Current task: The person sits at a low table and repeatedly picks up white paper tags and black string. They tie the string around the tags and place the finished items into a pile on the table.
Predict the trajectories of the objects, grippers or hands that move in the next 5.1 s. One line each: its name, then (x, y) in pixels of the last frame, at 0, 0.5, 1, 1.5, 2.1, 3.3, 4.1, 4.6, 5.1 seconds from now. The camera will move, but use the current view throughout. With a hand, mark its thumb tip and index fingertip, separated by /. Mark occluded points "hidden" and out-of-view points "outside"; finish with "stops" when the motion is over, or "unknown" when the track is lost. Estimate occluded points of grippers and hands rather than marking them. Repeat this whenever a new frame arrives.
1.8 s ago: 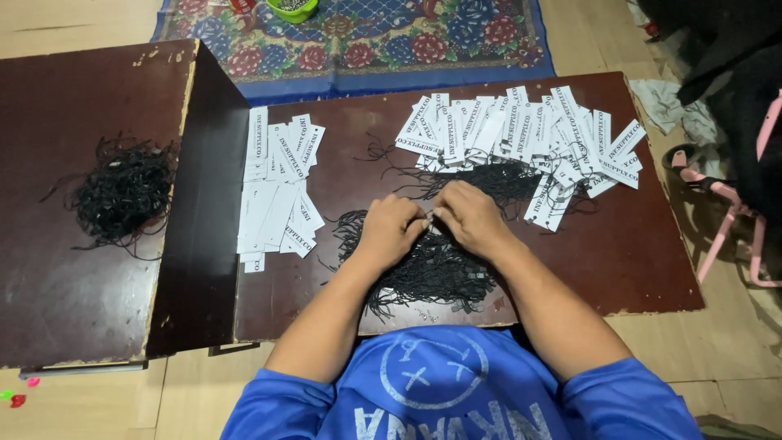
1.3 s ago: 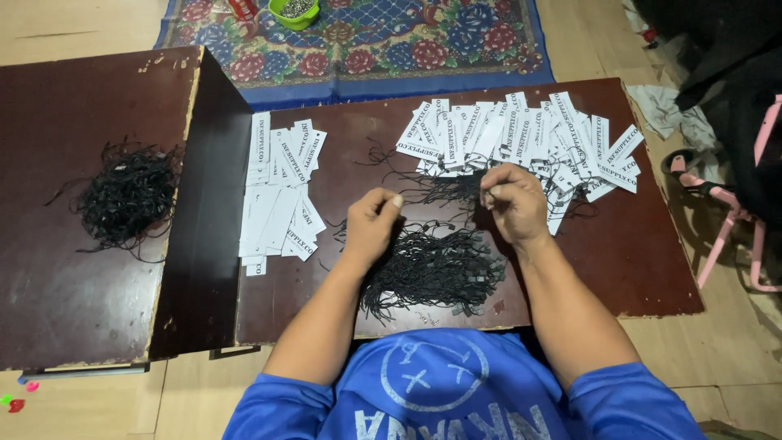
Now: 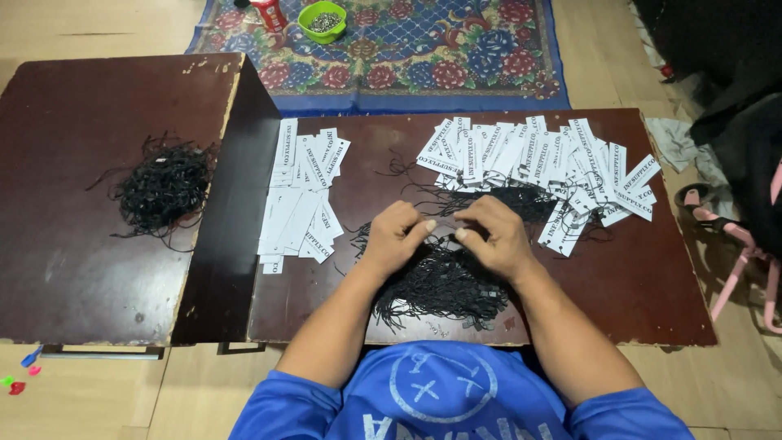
white printed paper tag: hidden hidden hidden hidden hidden hidden hidden (407, 199) (428, 226)
left hand: (434, 222)/(422, 233) (444, 232)/(430, 247) (441, 230)/(432, 240) (381, 195)/(374, 193) (306, 201)/(293, 200) (295, 203)/(295, 193) (310, 193)/(306, 174) (394, 207)/(399, 192) (417, 223)/(419, 194)
right hand: (458, 230)/(456, 221) (441, 239)/(441, 242) (441, 237)/(442, 240) (449, 227)/(449, 231) (447, 229)/(448, 233) (450, 228)/(451, 233) (449, 227)/(450, 232) (452, 224)/(451, 229) (448, 230)/(449, 233)

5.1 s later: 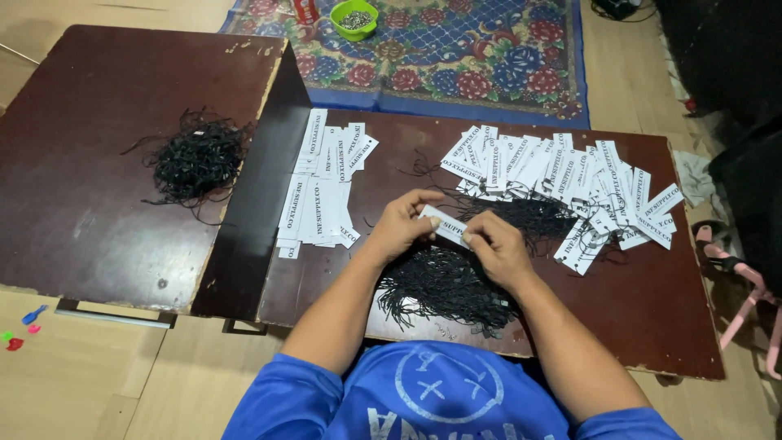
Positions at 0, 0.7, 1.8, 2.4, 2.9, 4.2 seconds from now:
white printed paper tag: (447, 227) (445, 224) (468, 246) stops
left hand: (438, 223)/(442, 195) (443, 216)/(443, 188) (473, 232)/(478, 214) (468, 229)/(473, 212) stops
right hand: (467, 234)/(467, 237) (470, 227)/(468, 231) (480, 222)/(480, 224) stops

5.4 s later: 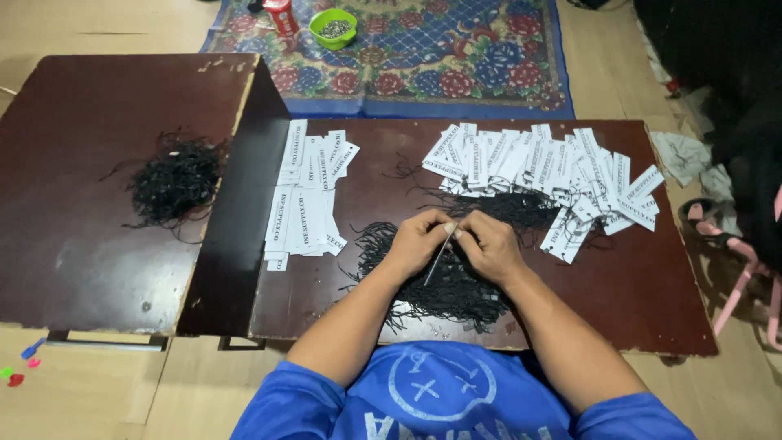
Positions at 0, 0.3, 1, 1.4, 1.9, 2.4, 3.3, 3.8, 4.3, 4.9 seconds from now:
black string loop: (453, 232) (454, 232) (453, 231) (453, 232) (452, 233) (451, 234) (450, 233) (445, 231) (443, 224) (457, 214)
white printed paper tag: (439, 254) (440, 256) (449, 256) (451, 259) (450, 261) (449, 261) (451, 262) (448, 263) (440, 213) (466, 181)
left hand: (452, 226)/(455, 224) (450, 227)/(449, 225) (449, 227)/(450, 227) (449, 226)/(448, 230) (447, 224)/(450, 229) (446, 225)/(449, 229) (448, 224)/(449, 228) (449, 221)/(449, 229) (425, 210)/(422, 211) (438, 215)/(436, 219)
right hand: (456, 229)/(459, 234) (452, 231)/(456, 235) (455, 230)/(454, 231) (458, 231)/(456, 233) (455, 230)/(453, 232) (455, 229)/(453, 230) (454, 229)/(452, 229) (455, 231)/(442, 223) (461, 229)/(459, 231) (480, 212)/(476, 213)

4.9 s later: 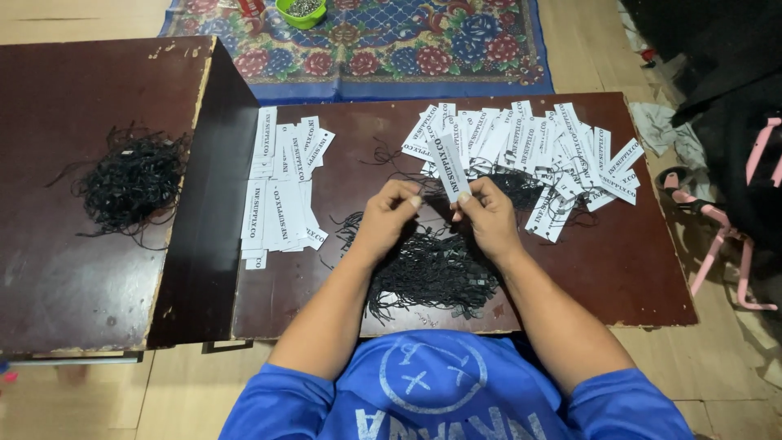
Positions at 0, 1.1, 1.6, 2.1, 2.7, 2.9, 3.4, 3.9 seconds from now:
white printed paper tag: (447, 165) (491, 140) (476, 141) stops
black string loop: hidden hidden hidden hidden (438, 224) (439, 223) (450, 195) (451, 181)
left hand: (421, 201)/(418, 205) (409, 198)/(410, 194) (401, 191)/(400, 181) (394, 192)/(398, 184) (423, 207)/(424, 197) (439, 225)/(439, 206) (416, 200)/(419, 200) (392, 188)/(394, 191)
right hand: (463, 196)/(460, 196) (502, 176)/(504, 167) (491, 178)/(497, 158) (458, 204)/(452, 198) (447, 222)/(453, 219) (445, 217)/(447, 215) (492, 185)/(483, 180) (516, 178)/(513, 168)

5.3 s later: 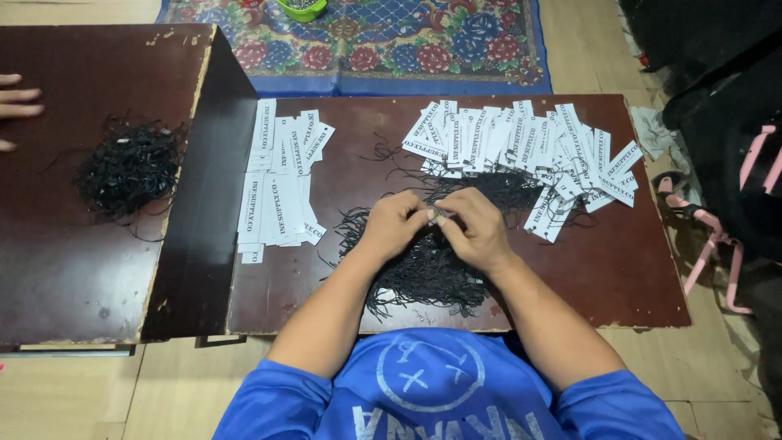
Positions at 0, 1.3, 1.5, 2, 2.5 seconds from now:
left hand: (431, 213)/(426, 215) (403, 185)/(396, 189) (335, 184)/(313, 180) (299, 196)/(272, 192) (345, 190)/(348, 176)

